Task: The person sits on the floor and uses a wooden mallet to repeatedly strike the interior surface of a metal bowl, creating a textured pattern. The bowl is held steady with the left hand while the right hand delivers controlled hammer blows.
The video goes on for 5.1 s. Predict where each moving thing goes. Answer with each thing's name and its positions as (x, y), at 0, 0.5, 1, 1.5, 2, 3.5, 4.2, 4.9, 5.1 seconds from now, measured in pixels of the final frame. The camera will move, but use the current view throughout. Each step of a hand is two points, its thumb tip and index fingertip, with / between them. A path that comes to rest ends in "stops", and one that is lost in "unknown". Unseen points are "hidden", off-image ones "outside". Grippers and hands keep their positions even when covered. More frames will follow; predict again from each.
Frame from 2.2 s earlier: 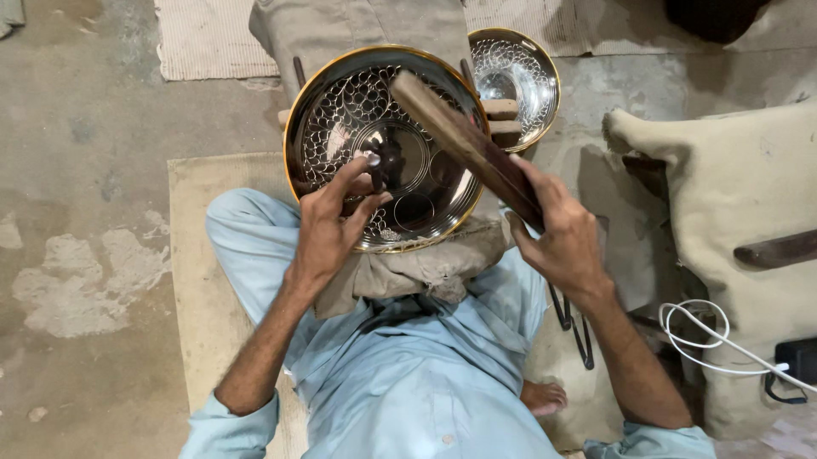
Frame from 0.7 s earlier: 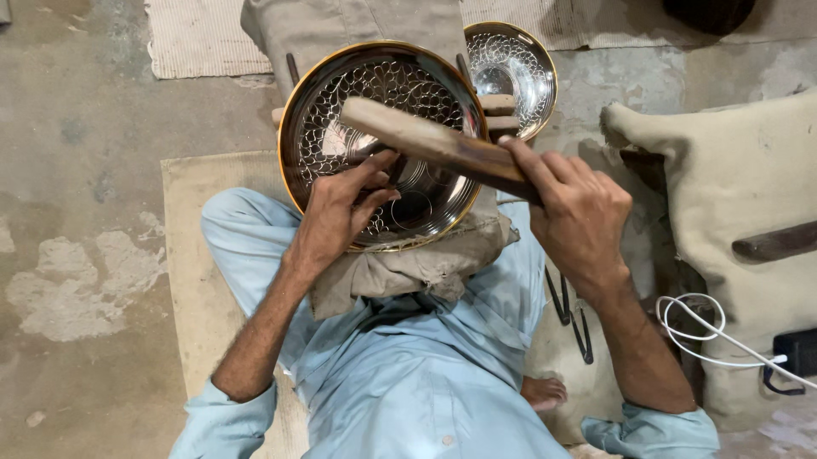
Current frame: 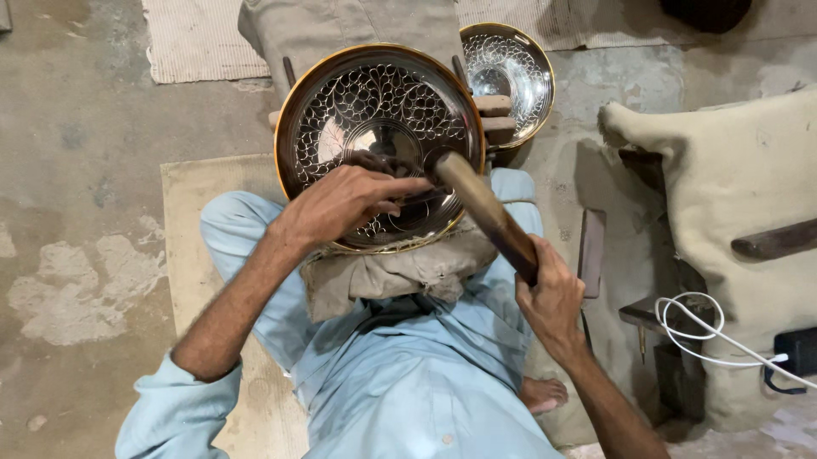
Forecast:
wooden stick mallet: (494, 223) (524, 243) (522, 261) (534, 229) (530, 177) (456, 134) (520, 171) (531, 128) (498, 112)
small metal chisel: (416, 198) (425, 203) (424, 213) (416, 197) (404, 181) (372, 163) (412, 191) (394, 174) (383, 164)
left hand: (380, 210)/(430, 181) (400, 209)/(437, 187) (389, 206)/(442, 196) (386, 199)/(430, 179) (382, 199)/(407, 160) (375, 190)/(365, 149) (384, 202)/(423, 174) (380, 197)/(393, 155) (379, 189)/(376, 145)
right hand: (523, 272)/(532, 235) (502, 285)/(529, 264) (496, 293)/(521, 274) (506, 266)/(531, 241) (511, 232)/(551, 182) (488, 205)/(498, 141) (517, 214)/(540, 173) (514, 188)/(532, 141) (509, 184)/(529, 127)

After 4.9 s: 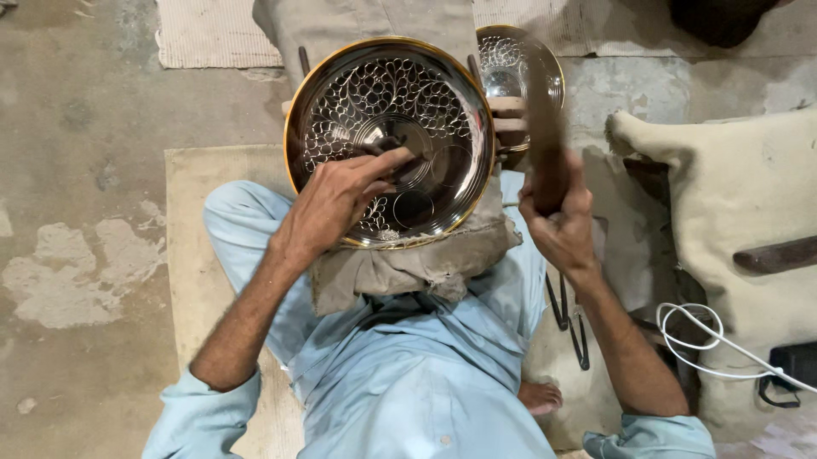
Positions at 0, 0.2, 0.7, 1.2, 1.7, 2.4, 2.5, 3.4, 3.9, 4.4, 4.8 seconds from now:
wooden stick mallet: (545, 130) (514, 112) (491, 130) (471, 117) (468, 130) (508, 113) (476, 144) (518, 161) (499, 174) (501, 152) (498, 136)
small metal chisel: (405, 168) (396, 158) (396, 161) (368, 159) (379, 159) (398, 161) (402, 160) (417, 178) (410, 173) (382, 159) (377, 160)
left hand: (390, 191)/(406, 149) (389, 183)/(389, 138) (388, 186)/(393, 144) (380, 182)/(361, 138) (386, 180)/(371, 137) (389, 185)/(393, 142) (390, 188)/(394, 145) (400, 192)/(427, 158) (399, 193)/(421, 152) (390, 184)/(374, 134) (390, 183)/(365, 131)
right hand: (523, 189)/(546, 143) (519, 185)/(544, 129) (544, 164)/(542, 116) (541, 146)/(518, 98) (501, 142)/(481, 104) (522, 172)/(530, 115) (542, 174)/(521, 128) (537, 215)/(553, 166) (545, 199)/(540, 166) (541, 190)/(541, 139) (532, 153)/(513, 118)

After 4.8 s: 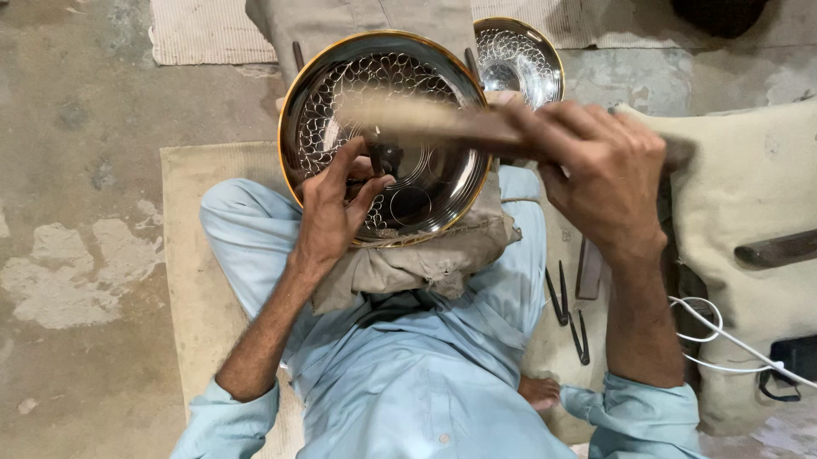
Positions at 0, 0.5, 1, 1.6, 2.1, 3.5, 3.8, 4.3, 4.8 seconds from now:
wooden stick mallet: (498, 131) (486, 143) (497, 173) (514, 151) (494, 135) (513, 161) (537, 126) (512, 149) (518, 154)
small metal chisel: (375, 157) (394, 159) (413, 176) (363, 146) (366, 153) (401, 164) (387, 154) (379, 152) (418, 156)
left hand: (389, 180)/(363, 127) (394, 183)/(387, 133) (400, 194)/(429, 152) (376, 174)/(357, 125) (379, 178)/(358, 128) (383, 186)/(407, 144) (381, 178)/(382, 131) (384, 181)/(370, 131) (407, 181)/(417, 137)
right hand: (532, 148)/(512, 112) (540, 164)/(515, 119) (545, 206)/(540, 165) (552, 197)/(552, 143) (529, 144)/(502, 114) (542, 195)/(549, 151) (536, 180)/(563, 122) (550, 210)/(554, 150) (536, 210)/(555, 159)

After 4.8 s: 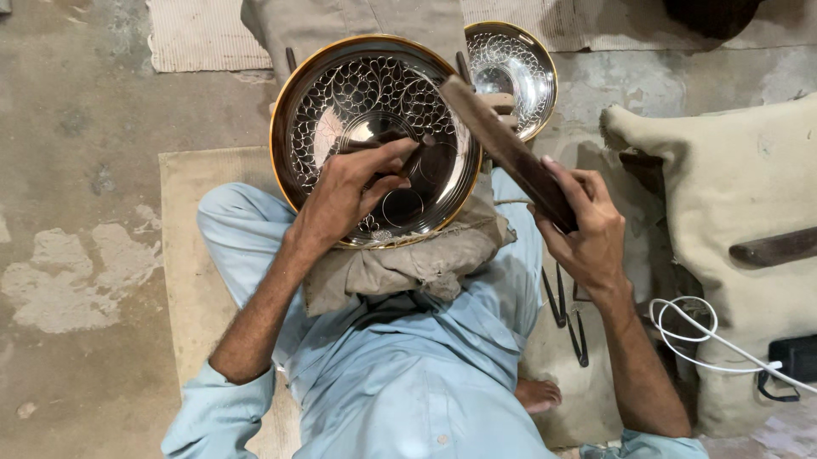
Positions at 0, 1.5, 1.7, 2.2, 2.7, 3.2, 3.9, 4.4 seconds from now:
wooden stick mallet: (513, 156) (515, 153) (516, 152) (513, 167) (518, 179) (501, 157) (488, 111) (505, 136)
small metal chisel: (414, 158) (420, 166) (417, 167) (418, 168) (417, 177) (413, 165) (387, 155) (414, 169)
left hand: (403, 183)/(413, 139) (407, 188)/(424, 144) (404, 189)/(421, 147) (405, 191)/(424, 149) (394, 193)/(429, 156) (397, 189)/(418, 145) (390, 183)/(379, 141) (407, 191)/(415, 148)
right hand: (532, 211)/(550, 160) (555, 202)/(555, 149) (555, 198)/(550, 144) (545, 207)/(539, 161) (542, 223)/(547, 176) (550, 185)/(543, 153) (526, 176)/(523, 117) (519, 232)/(544, 165)

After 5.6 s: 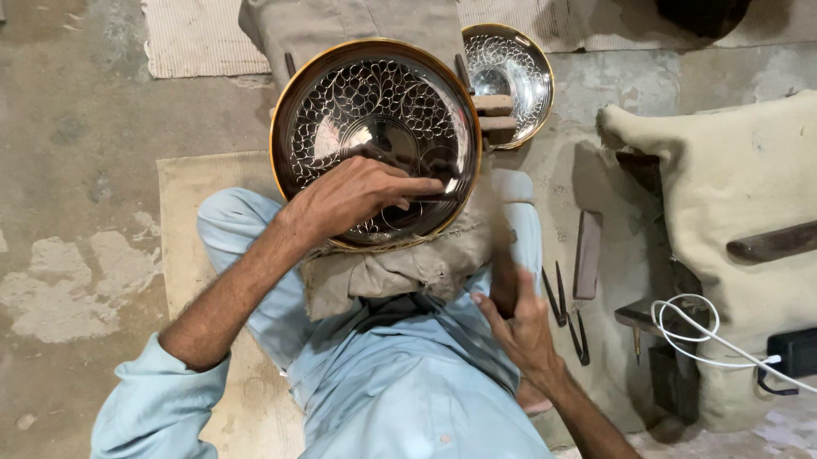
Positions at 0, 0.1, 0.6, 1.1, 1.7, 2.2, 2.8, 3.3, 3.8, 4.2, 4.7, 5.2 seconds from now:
wooden stick mallet: (500, 249) (511, 244) (516, 282) (516, 244) (506, 259) (511, 180) (432, 133) (424, 134) (485, 111) (536, 114) (517, 146) (531, 183)
small metal chisel: (429, 198) (430, 202) (432, 223) (419, 192) (422, 201) (399, 172) (369, 161) (359, 164) (395, 163) (404, 171) (403, 173) (412, 185)
left hand: (407, 201)/(440, 183) (405, 199)/(439, 187) (395, 195)/(444, 202) (394, 201)/(428, 172) (382, 191)/(433, 182) (385, 190)/(401, 151) (364, 182)/(359, 147) (368, 184)/(350, 151) (387, 191)/(391, 146) (390, 193)/(405, 151) (390, 196)/(408, 152) (388, 201)/(418, 164)
right hand: (476, 300)/(504, 269) (486, 296)/(514, 271) (475, 302)/(501, 285) (479, 286)/(503, 274) (480, 295)/(507, 260) (503, 249)/(525, 181) (517, 179)/(478, 120) (511, 164)/(459, 110) (507, 192)/(531, 129) (529, 191)/(559, 151) (518, 205)/(535, 169) (517, 232)/(543, 200)

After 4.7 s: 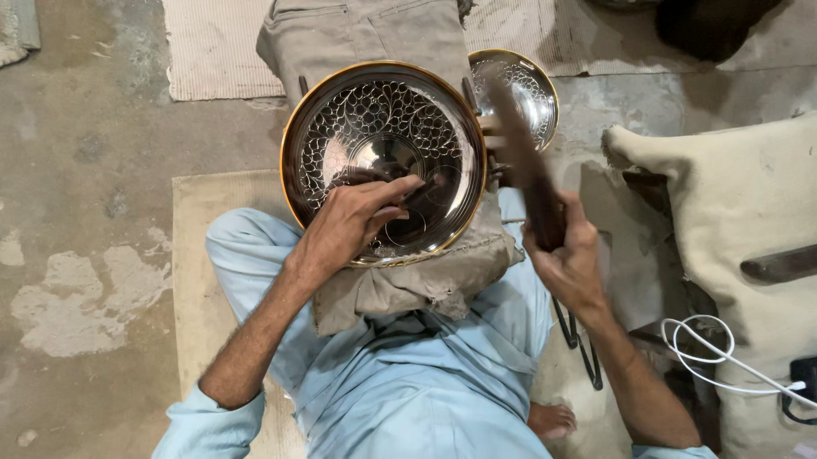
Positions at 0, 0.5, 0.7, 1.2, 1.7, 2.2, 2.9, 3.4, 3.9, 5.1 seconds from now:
wooden stick mallet: (527, 168) (542, 204) (511, 234) (539, 275) (549, 275) (533, 192) (467, 109) (411, 120) (443, 156) (483, 161)
small metal chisel: (416, 194) (424, 205) (424, 218) (446, 233) (427, 220) (410, 197) (374, 181) (359, 191) (362, 187) (404, 188)
left hand: (402, 216)/(421, 174) (401, 221)/(431, 185) (403, 222)/(441, 201) (404, 218)/(454, 215) (393, 217)/(439, 203) (393, 215)/(413, 176) (375, 207)/(366, 166) (374, 211)/(351, 175) (378, 210)/(353, 172) (394, 212)/(402, 168)
right hand: (529, 225)/(545, 190) (528, 252)/(554, 221) (520, 284)/(538, 251) (511, 302)/(540, 283) (514, 300)/(539, 282) (526, 255)/(559, 217) (517, 184)/(518, 118) (490, 148)/(460, 93) (512, 164)/(463, 122) (530, 199)/(516, 155)

